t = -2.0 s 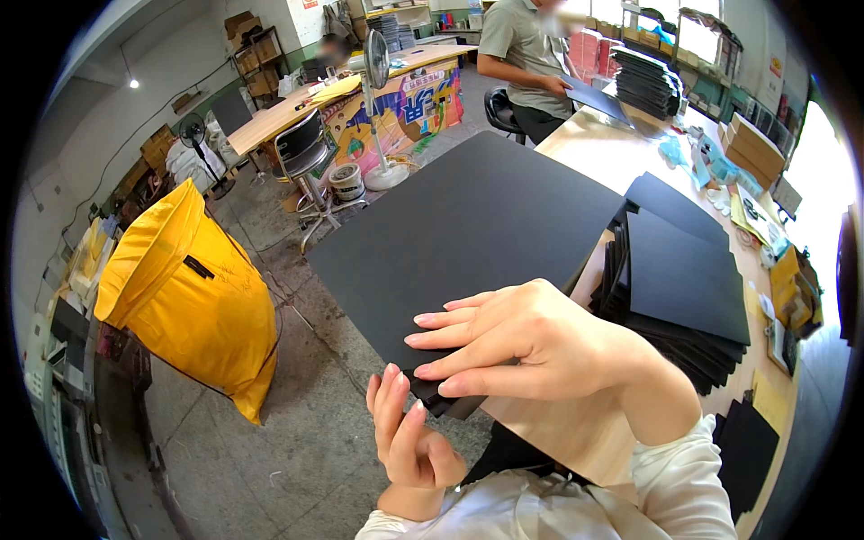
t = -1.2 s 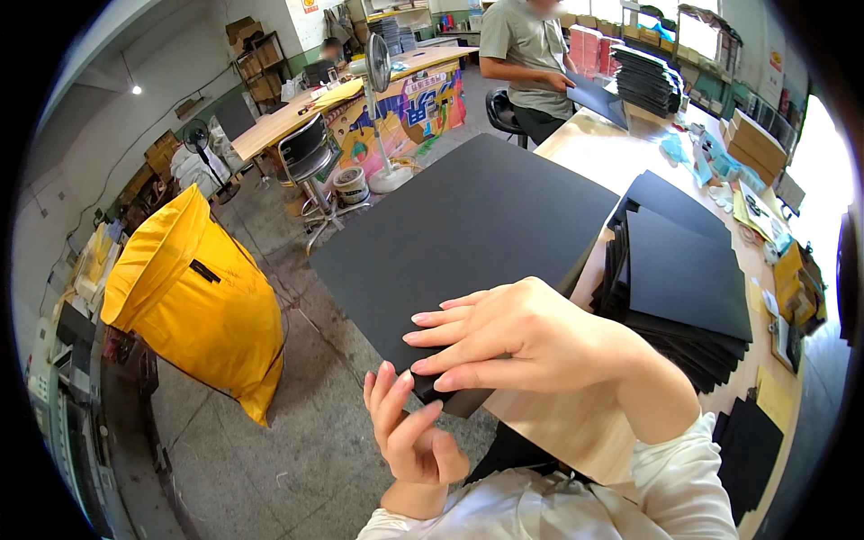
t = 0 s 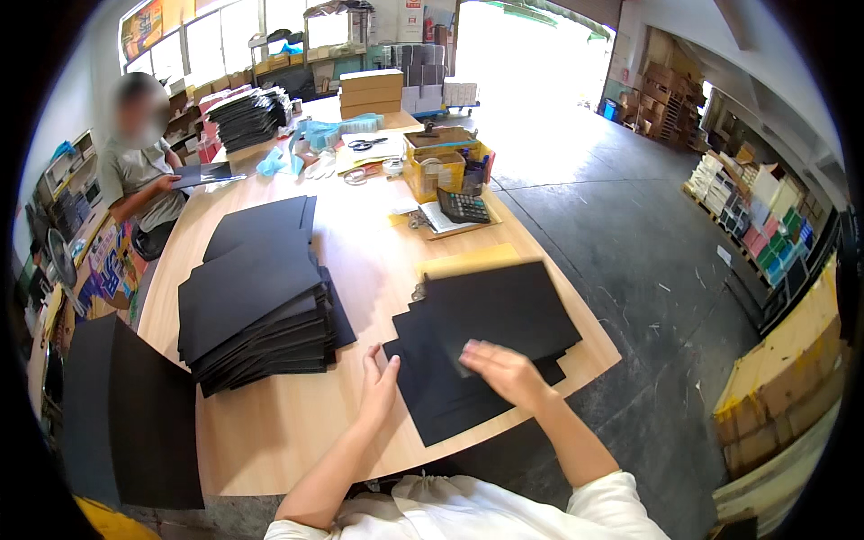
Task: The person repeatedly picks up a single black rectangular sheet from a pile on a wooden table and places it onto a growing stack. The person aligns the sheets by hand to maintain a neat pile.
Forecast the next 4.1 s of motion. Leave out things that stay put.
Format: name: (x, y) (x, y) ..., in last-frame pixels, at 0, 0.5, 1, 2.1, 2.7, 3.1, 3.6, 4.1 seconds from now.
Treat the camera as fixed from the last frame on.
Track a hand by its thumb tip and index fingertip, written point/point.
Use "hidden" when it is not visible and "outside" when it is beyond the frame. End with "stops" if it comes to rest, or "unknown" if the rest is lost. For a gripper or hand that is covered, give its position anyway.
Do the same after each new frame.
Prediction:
black rectangular sheet: (497, 317) (480, 339) hidden hidden hidden hidden hidden hidden
bundle of black sheets: (452, 391) (489, 362) (470, 361) (481, 379) (454, 351) (457, 355) (254, 260) (246, 286)
left hand: (396, 359)/(379, 345) (400, 358)/(379, 346) (423, 370)/(402, 343) (426, 378)/(382, 341) (397, 375)/(367, 345) (400, 382)/(377, 347) (212, 298)/(177, 277) (209, 309)/(180, 287)
right hand: (482, 376)/(472, 363) (531, 328)/(550, 302) (526, 349)/(548, 319) (549, 371)/(555, 341) (520, 364)/(541, 329) (522, 359)/(541, 326) (325, 238)/(346, 194) (290, 267)/(313, 211)

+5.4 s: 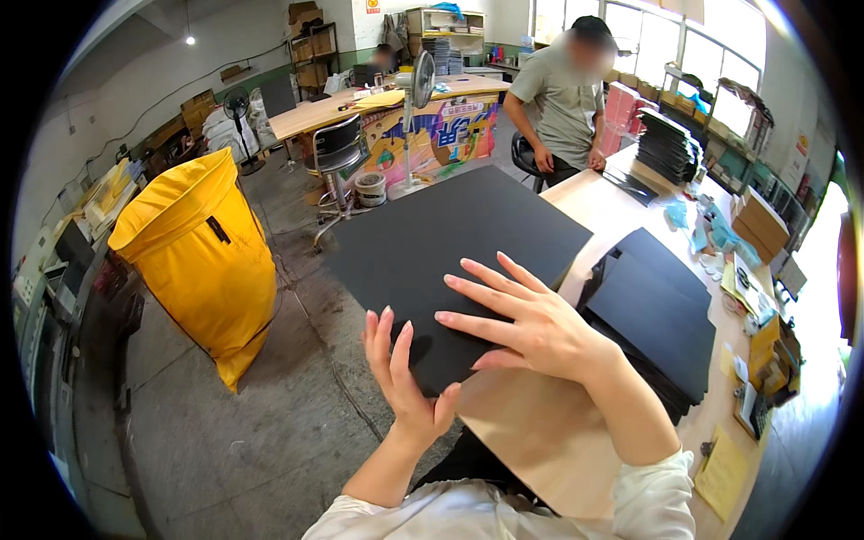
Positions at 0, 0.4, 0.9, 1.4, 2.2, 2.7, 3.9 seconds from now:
left hand: (455, 380)/(404, 326) (423, 341)/(376, 292) (427, 373)/(379, 322) (420, 377)/(376, 323) (437, 378)/(376, 321) (439, 381)/(374, 322) (444, 374)/(372, 318)
right hand: (478, 364)/(447, 315) (446, 336)/(422, 287) (443, 332)/(429, 289) (440, 319)/(437, 291) (443, 315)/(438, 290) stops

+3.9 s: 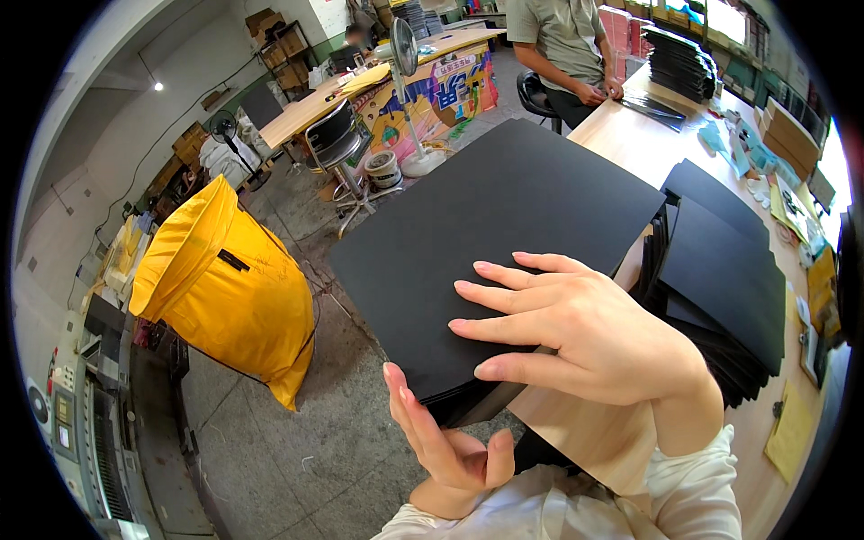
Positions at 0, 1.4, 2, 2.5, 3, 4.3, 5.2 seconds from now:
black rectangular sheet: (489, 235) (490, 240) (488, 240) (490, 242) (489, 243) hidden (617, 226)
left hand: (503, 434)/(395, 386) (464, 444)/(380, 400) (465, 456)/(405, 395) (486, 451)/(400, 390) (489, 445)/(405, 395) (490, 446)/(403, 399) (480, 426)/(385, 374)

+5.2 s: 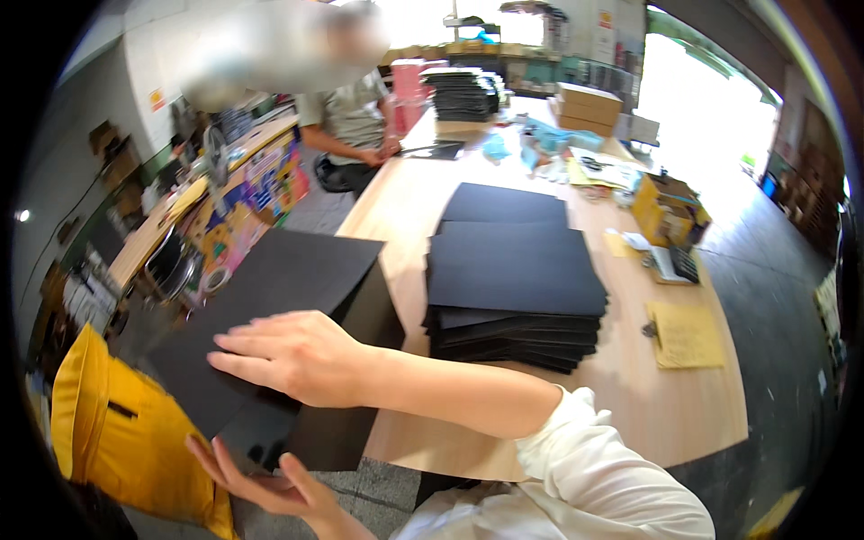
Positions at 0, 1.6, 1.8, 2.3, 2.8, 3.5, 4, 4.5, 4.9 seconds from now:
black rectangular sheet: (270, 308) (655, 374) stops
left hand: (277, 458)/(210, 439) (308, 473)/(244, 461) (312, 464)/(246, 452) (330, 460)/(258, 450) (286, 465)/(243, 442) (301, 481)/(267, 454) (300, 475)/(248, 447) stops
right hand: (263, 374)/(223, 355) (313, 450)/(269, 427) (303, 442)/(261, 420) (297, 436)/(256, 414) outside/(266, 527) (290, 443)/(262, 427) (259, 429)/(256, 425) (262, 427)/(261, 427) (264, 431)/(262, 429)

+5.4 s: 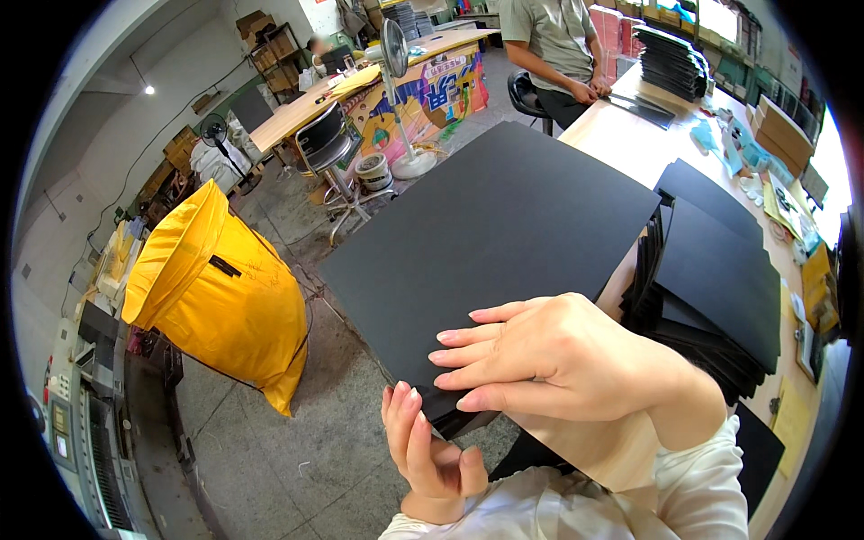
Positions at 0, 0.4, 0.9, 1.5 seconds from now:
left hand: (474, 457)/(414, 413) (461, 447)/(404, 425) (456, 433)/(406, 426) (446, 431)/(403, 422)
right hand: (477, 403)/(461, 380) (469, 394)/(418, 343) (469, 401)/(420, 315) (484, 395)/(405, 380)

